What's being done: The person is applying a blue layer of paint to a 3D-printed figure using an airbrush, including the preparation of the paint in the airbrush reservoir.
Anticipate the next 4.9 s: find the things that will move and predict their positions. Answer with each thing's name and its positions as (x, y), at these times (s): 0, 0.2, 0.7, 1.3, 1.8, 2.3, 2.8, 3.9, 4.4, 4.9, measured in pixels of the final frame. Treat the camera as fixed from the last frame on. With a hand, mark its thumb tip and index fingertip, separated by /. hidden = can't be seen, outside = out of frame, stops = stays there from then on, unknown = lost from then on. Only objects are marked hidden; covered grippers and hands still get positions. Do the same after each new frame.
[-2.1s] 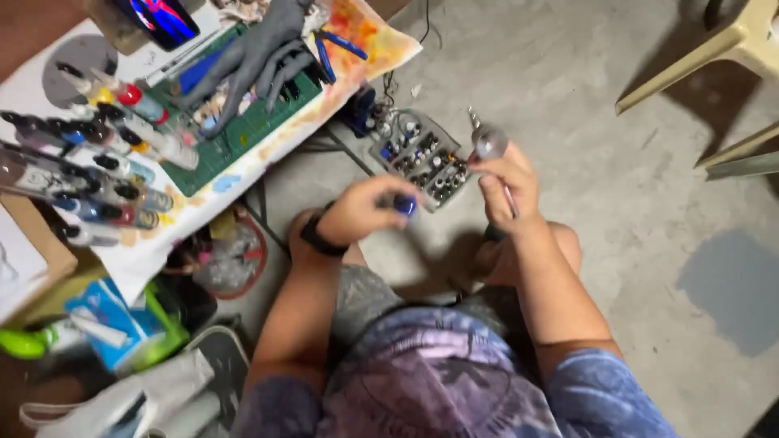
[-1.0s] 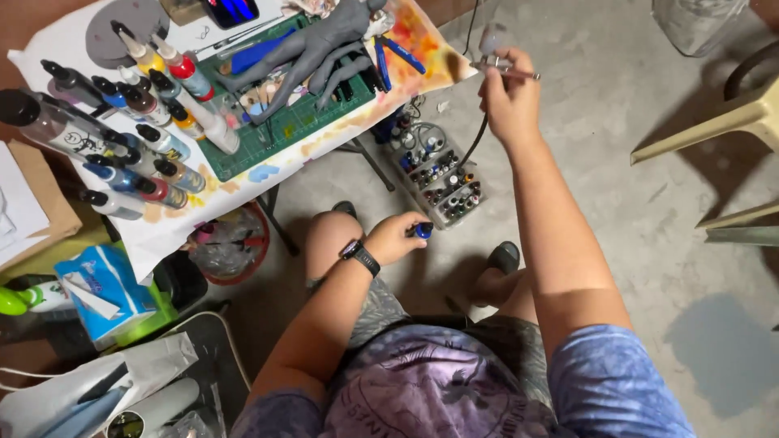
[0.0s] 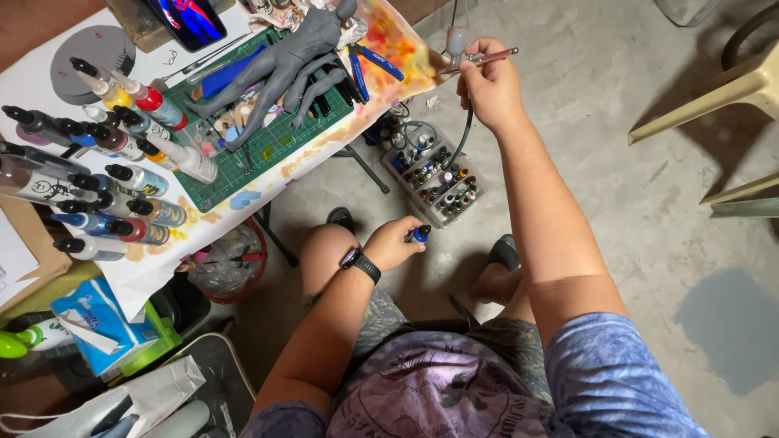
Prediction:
silver airbrush with red handle: (471, 60) (481, 58) (491, 44) (480, 44) (494, 155) (478, 219) (502, 211) (489, 219) stops
small blue paint bottle: (417, 235) (418, 234) (419, 235) (419, 235) (407, 209) (437, 228) (421, 323) (403, 416) (417, 361) (415, 293)
black bottle cap: (425, 230) (426, 228) (426, 229) (427, 229) (412, 203) (456, 225) hidden (385, 407) (410, 349) (400, 292)
left hand: (424, 248)/(424, 229) (425, 247)/(424, 230) (425, 248)/(424, 231) (425, 247)/(424, 230) (419, 219)/(412, 196) (448, 237)/(447, 212) (394, 372)/(422, 337) outside/(425, 414) (416, 394)/(442, 362) (422, 318)/(429, 285)
right hand: (465, 63)/(470, 56) (476, 59)/(480, 54) (485, 44)/(490, 38) (474, 44)/(481, 37) (486, 167)/(480, 158) (450, 232)/(459, 216) (488, 219)/(484, 212) (476, 224)/(475, 218) stops

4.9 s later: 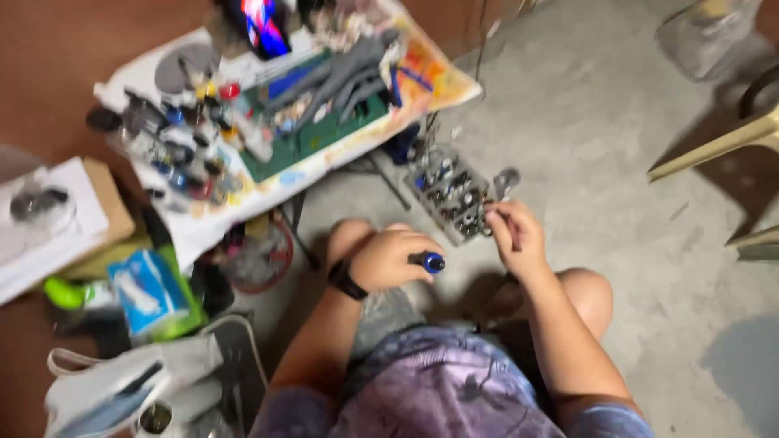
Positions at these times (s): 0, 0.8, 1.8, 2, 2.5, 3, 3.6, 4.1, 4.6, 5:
silver airbrush with red handle: (502, 209) (495, 205) (498, 203) (496, 204) (495, 209) (492, 208) (477, 223) (479, 227) (473, 228) (465, 223)
small blue paint bottle: (431, 262) (418, 296) (435, 265) (434, 258) (429, 276) (430, 276) (438, 229) (443, 238) (441, 237) (433, 225)
black bottle cap: (417, 259) (407, 275) (419, 256) (420, 252) (416, 262) (417, 262) (458, 225) (464, 235) (458, 234) (450, 224)
left hand: (435, 285)/(444, 255) (405, 319)/(432, 287) (437, 284)/(448, 258) (434, 277)/(445, 252) (425, 290)/(437, 261) (429, 299)/(447, 267) (455, 240)/(443, 210) (457, 245)/(449, 219) (448, 241)/(442, 222) (435, 231)/(434, 212)
right hand: (489, 213)/(486, 209) (484, 211)/(481, 207) (486, 211)/(485, 206) (483, 212)/(483, 208) (481, 212)/(477, 208) (478, 211)/(474, 207) (457, 228)/(460, 224) (459, 233)/(465, 232) (459, 228)/(461, 236) (452, 225)/(455, 230)

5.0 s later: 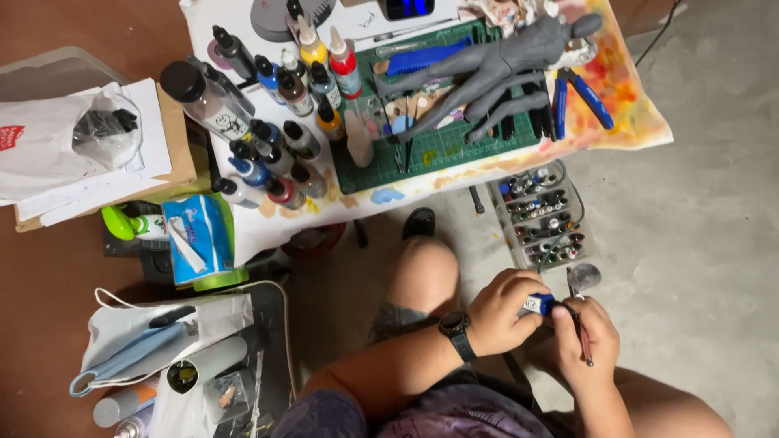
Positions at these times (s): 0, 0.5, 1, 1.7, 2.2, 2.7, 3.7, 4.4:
silver airbrush with red handle: (577, 311) (566, 294) (565, 293) (564, 290) (562, 290) (559, 288) (634, 265) (633, 262)
small blue paint bottle: (537, 304) (528, 286) (525, 285) (525, 284) (522, 284) (523, 285) (594, 254) (595, 254)
black bottle cap: (557, 308) (547, 291) (546, 289) (544, 288) (543, 288) (543, 288) (615, 258) (615, 259)
left hand: (536, 312)/(544, 290) (530, 297)/(535, 274) (527, 297)/(531, 273) (527, 297)/(531, 271) (526, 297)/(530, 272) (528, 294)/(531, 272) (601, 266)/(607, 246) (602, 268)/(607, 247)
right hand: (559, 309)/(558, 312) (550, 291)/(550, 294) (547, 291)/(548, 291) (546, 289)/(547, 290) (543, 289)/(546, 289) (541, 285)/(545, 292) (613, 264)/(616, 259) (613, 261)/(613, 253)

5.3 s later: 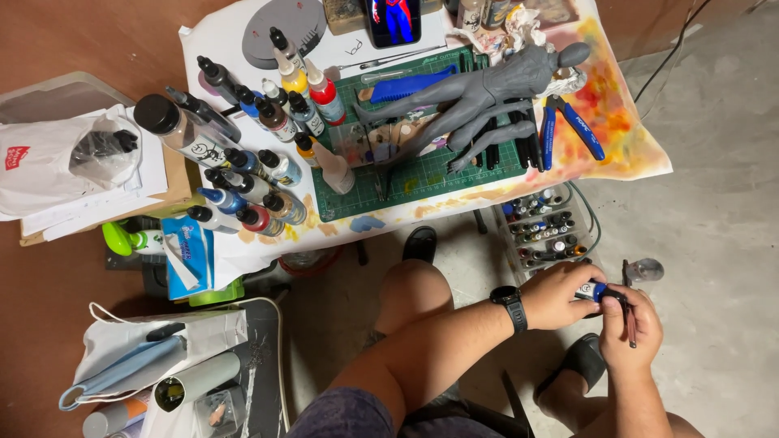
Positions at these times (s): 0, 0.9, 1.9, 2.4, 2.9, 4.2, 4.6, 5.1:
silver airbrush with red handle: (629, 299) (627, 300) (628, 298) (627, 298) (627, 299) (622, 305) (618, 310) (618, 303)
small blue paint bottle: (590, 290) (589, 291) (589, 291) (589, 290) (590, 291) (583, 298) (580, 302) (581, 295)
black bottle cap: (611, 296) (610, 296) (610, 296) (610, 294) (611, 295) (604, 303) stops
left hand: (597, 305)/(601, 283) (596, 305)/(601, 282) (596, 305)/(600, 283) (595, 305)/(601, 283) (595, 304)/(601, 283) (590, 313)/(592, 287) (589, 319)/(590, 298) (587, 314)/(590, 285)
right hand: (610, 297)/(611, 289) (607, 296)/(609, 290) (609, 297)/(609, 290) (608, 295)/(609, 290) (609, 296)/(611, 290) (603, 304)/(604, 304) (608, 320)/(601, 301) (599, 307)/(605, 297)

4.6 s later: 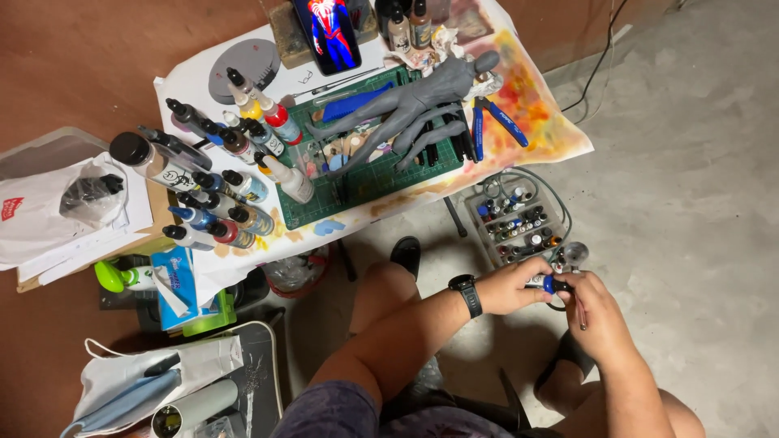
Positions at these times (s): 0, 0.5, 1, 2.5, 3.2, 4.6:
silver airbrush with red handle: (575, 285) (574, 278) (580, 275) (597, 302) (604, 338) (590, 333)
small blue paint bottle: (540, 282) (542, 276) (538, 271) (533, 253) (586, 291) (627, 307)
black bottle cap: (561, 286) (562, 281) (559, 275) (577, 301) (585, 334) (571, 328)
left hand: (550, 296)/(549, 277) (550, 293)/(550, 266) (549, 286)/(548, 260) (530, 259)/(541, 244) (582, 305)/(599, 274) (627, 310)/(625, 295)
right hand: (568, 295)/(558, 278) (557, 284)/(562, 275) (556, 275)/(570, 276) (578, 306)/(577, 289) (584, 337)/(583, 316) (572, 332)/(569, 313)

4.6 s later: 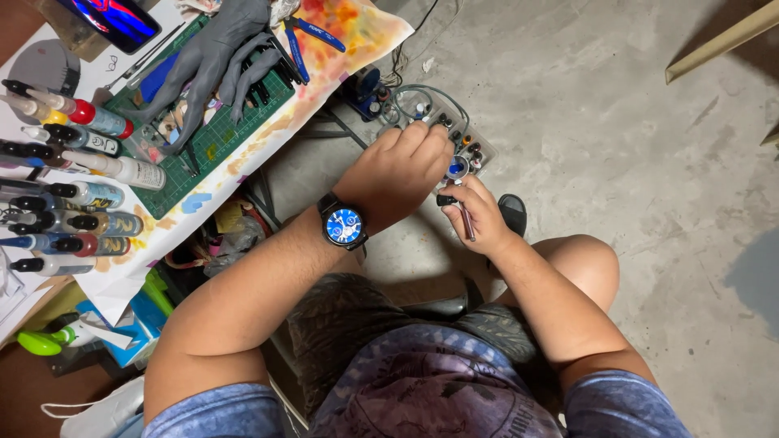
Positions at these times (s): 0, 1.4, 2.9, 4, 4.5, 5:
silver airbrush with red handle: (461, 197) (460, 197) (462, 197) (461, 197) (465, 195) (475, 190)
small blue paint bottle: (441, 155) (440, 156) (442, 155) (439, 156) (433, 156) (423, 180)
left hand: (437, 156)/(439, 145) (436, 158)/(437, 149) (434, 158)/(438, 149) (430, 157)/(433, 152) (430, 158)/(428, 141) (425, 186)/(427, 163)

